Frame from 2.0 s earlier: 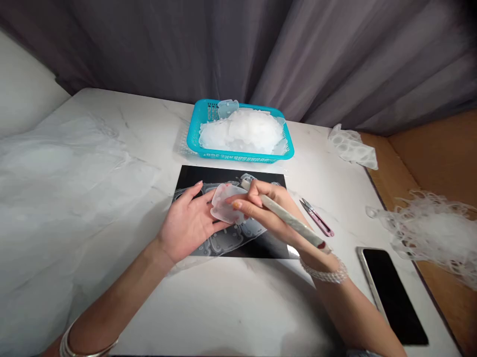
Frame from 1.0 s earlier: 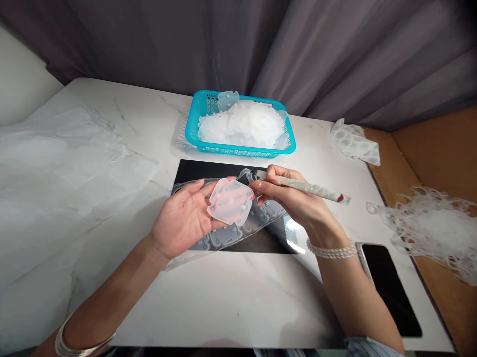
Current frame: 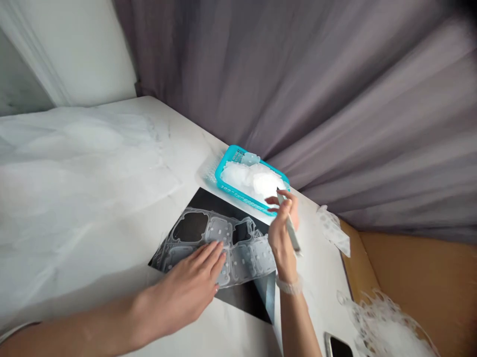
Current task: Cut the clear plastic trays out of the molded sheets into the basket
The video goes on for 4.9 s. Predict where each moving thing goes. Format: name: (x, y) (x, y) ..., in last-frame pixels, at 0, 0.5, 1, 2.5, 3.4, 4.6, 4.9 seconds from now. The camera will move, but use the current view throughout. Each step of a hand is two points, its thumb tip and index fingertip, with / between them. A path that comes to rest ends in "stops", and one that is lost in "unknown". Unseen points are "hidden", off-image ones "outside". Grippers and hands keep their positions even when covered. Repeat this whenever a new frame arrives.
white-handled craft knife: (289, 226) (272, 266) (282, 296) (245, 256) (234, 279) (294, 253) (293, 248)
clear molded plastic sheet: (218, 246) (213, 247) (217, 248) (211, 245) (208, 242) (220, 264) (220, 264)
clear plastic tray: (219, 231) (219, 231) (219, 231) (219, 231) (222, 222) (239, 242) (239, 246)
left hand: (219, 281)/(226, 259) (205, 264)/(216, 234) (203, 282)/(229, 267) (217, 265)/(216, 240) (213, 273)/(216, 249) (224, 238)/(240, 240) (224, 237)/(240, 241)
right hand: (285, 198)/(274, 190) (256, 237)/(256, 226) (274, 269)/(272, 250) (222, 239)/(214, 234) (218, 249)/(208, 236) (297, 231)/(261, 221) (302, 230)/(262, 219)

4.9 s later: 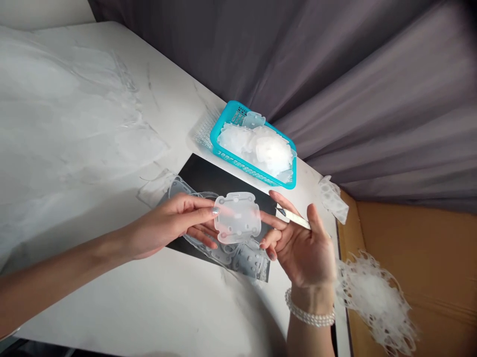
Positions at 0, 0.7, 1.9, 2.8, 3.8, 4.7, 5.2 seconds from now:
white-handled craft knife: (300, 221) (291, 235) (351, 211) (321, 228) (265, 263) (240, 272) (336, 292)
clear molded plastic sheet: (216, 238) (216, 238) (215, 236) (224, 218) (212, 212) stops
clear plastic tray: (237, 218) (221, 217) hidden hidden hidden hidden hidden
clear plastic tray: (252, 261) (252, 261) (252, 261) (252, 261) (252, 261) (252, 261) (296, 249)
left hand: (219, 209)/(238, 212) (211, 206)/(222, 175) (208, 220)/(228, 207) (239, 179)/(243, 167) (227, 234)/(244, 224) (228, 239)/(244, 226) (225, 235)/(244, 226)
right hand: (312, 202)/(264, 189) (299, 208)/(247, 205) (368, 186)/(319, 168) (329, 210)/(295, 203) (253, 235)/(245, 235) (245, 238)/(241, 226) (322, 261)/(320, 255)

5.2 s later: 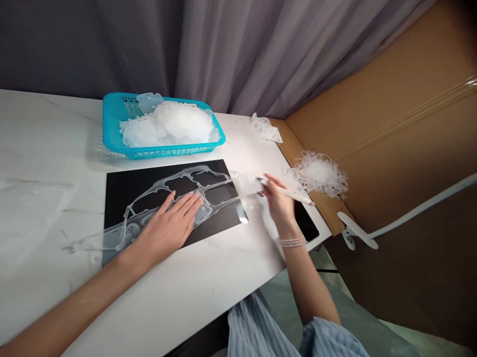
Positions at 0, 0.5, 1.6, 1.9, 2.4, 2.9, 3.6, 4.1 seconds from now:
white-handled craft knife: (285, 191) (282, 201) (266, 201) (290, 227) (262, 207) (253, 198) stops
clear plastic tray: (252, 185) (246, 196) (252, 204) (253, 205) (194, 203) (177, 195) (174, 205) (175, 210)
left hand: (191, 218)/(204, 200) (212, 189)/(223, 196) (235, 206)/(238, 203) (229, 204)/(236, 197) (190, 205)/(202, 194) (182, 203)/(191, 192) (181, 206)/(192, 196) (180, 208)/(195, 199)
right hand: (268, 180)/(266, 177) (265, 182)/(246, 181) (246, 186)/(259, 193) (244, 204)/(266, 214) (226, 195)/(244, 202) (217, 190)/(238, 195) (222, 187)/(236, 196) (221, 187)/(236, 198)

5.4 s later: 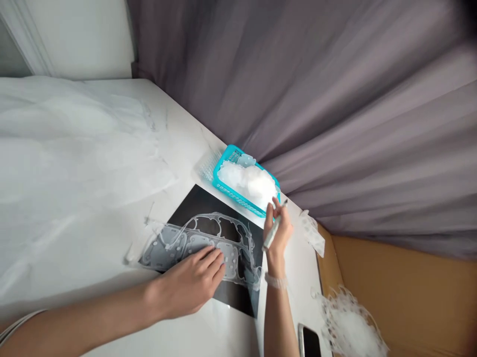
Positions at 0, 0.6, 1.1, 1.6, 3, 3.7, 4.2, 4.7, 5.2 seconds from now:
white-handled craft knife: (274, 228) (265, 268) (268, 283) (250, 280) (240, 279) (299, 336) (275, 306) (270, 305) (246, 287)
clear molded plastic sheet: (203, 248) (203, 245) (205, 239) (205, 240) (203, 238) (212, 244) stops
clear plastic tray: (227, 259) (227, 259) (227, 259) (227, 259) (227, 259) (253, 267) (231, 270) (231, 271) (234, 278)
left hand: (213, 281)/(226, 265) (212, 265)/(232, 258) (212, 269)/(224, 255) (210, 269)/(221, 257) (205, 267)/(219, 251) (236, 249)/(239, 268) (237, 272)/(234, 271) (236, 272)/(235, 270) (238, 280)/(234, 283)
right hand: (269, 203)/(267, 207) (263, 246)/(261, 253) (258, 263)/(243, 255) (232, 261)/(225, 259) (233, 258)/(227, 245) (270, 292)/(257, 274) (247, 268)/(260, 283) (239, 270)/(260, 279) (243, 265)/(254, 277)

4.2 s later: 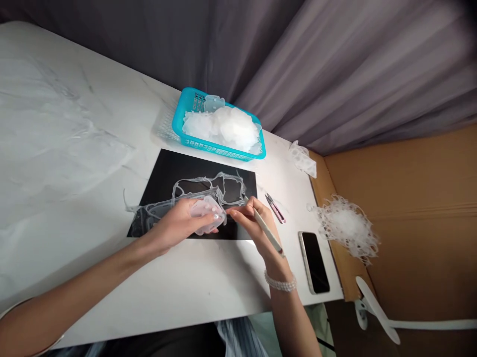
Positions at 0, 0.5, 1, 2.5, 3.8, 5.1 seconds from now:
white-handled craft knife: (265, 228) (260, 229) (239, 223) (279, 221) (267, 227) (251, 162)
clear plastic tray: (208, 213) (206, 214) (209, 219) (225, 195) (216, 199) hidden
left hand: (223, 214)/(224, 215) (222, 214)/(224, 213) (224, 220)/(222, 223) (202, 188)/(216, 192) (214, 207)/(225, 198) (197, 197)/(209, 186)
right hand: (234, 208)/(250, 215) (225, 212)/(247, 213) (234, 207)/(244, 213) (243, 196)/(262, 208) (232, 204)/(253, 212) (245, 138)/(245, 139)

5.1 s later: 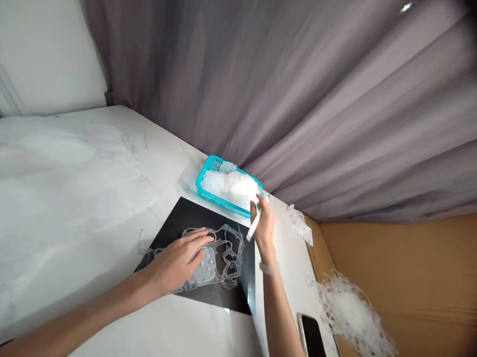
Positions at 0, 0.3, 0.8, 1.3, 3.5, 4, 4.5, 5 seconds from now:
white-handled craft knife: (255, 222) (249, 285) (283, 251) (254, 272) (351, 294) (276, 242) (271, 236) (270, 239)
clear molded plastic sheet: (205, 258) (200, 261) (217, 255) (218, 251) (217, 266) (210, 275) stops
clear plastic tray: (203, 266) (203, 266) (203, 266) (203, 266) (309, 263) (232, 238) (222, 234) (219, 242)
left hand: (205, 247)/(216, 238) (196, 242)/(206, 231) (204, 253)/(222, 238) (212, 287)/(221, 262) (198, 275)/(221, 265) (217, 237)/(224, 245) (213, 231)/(215, 240) (208, 235)/(201, 202)
right hand: (252, 201)/(252, 202) (237, 259)/(249, 268) (274, 237)/(283, 243) (237, 252)/(232, 241) (327, 265)/(324, 259) (261, 227)/(250, 222) (271, 219)/(244, 220) (267, 222)/(241, 223)

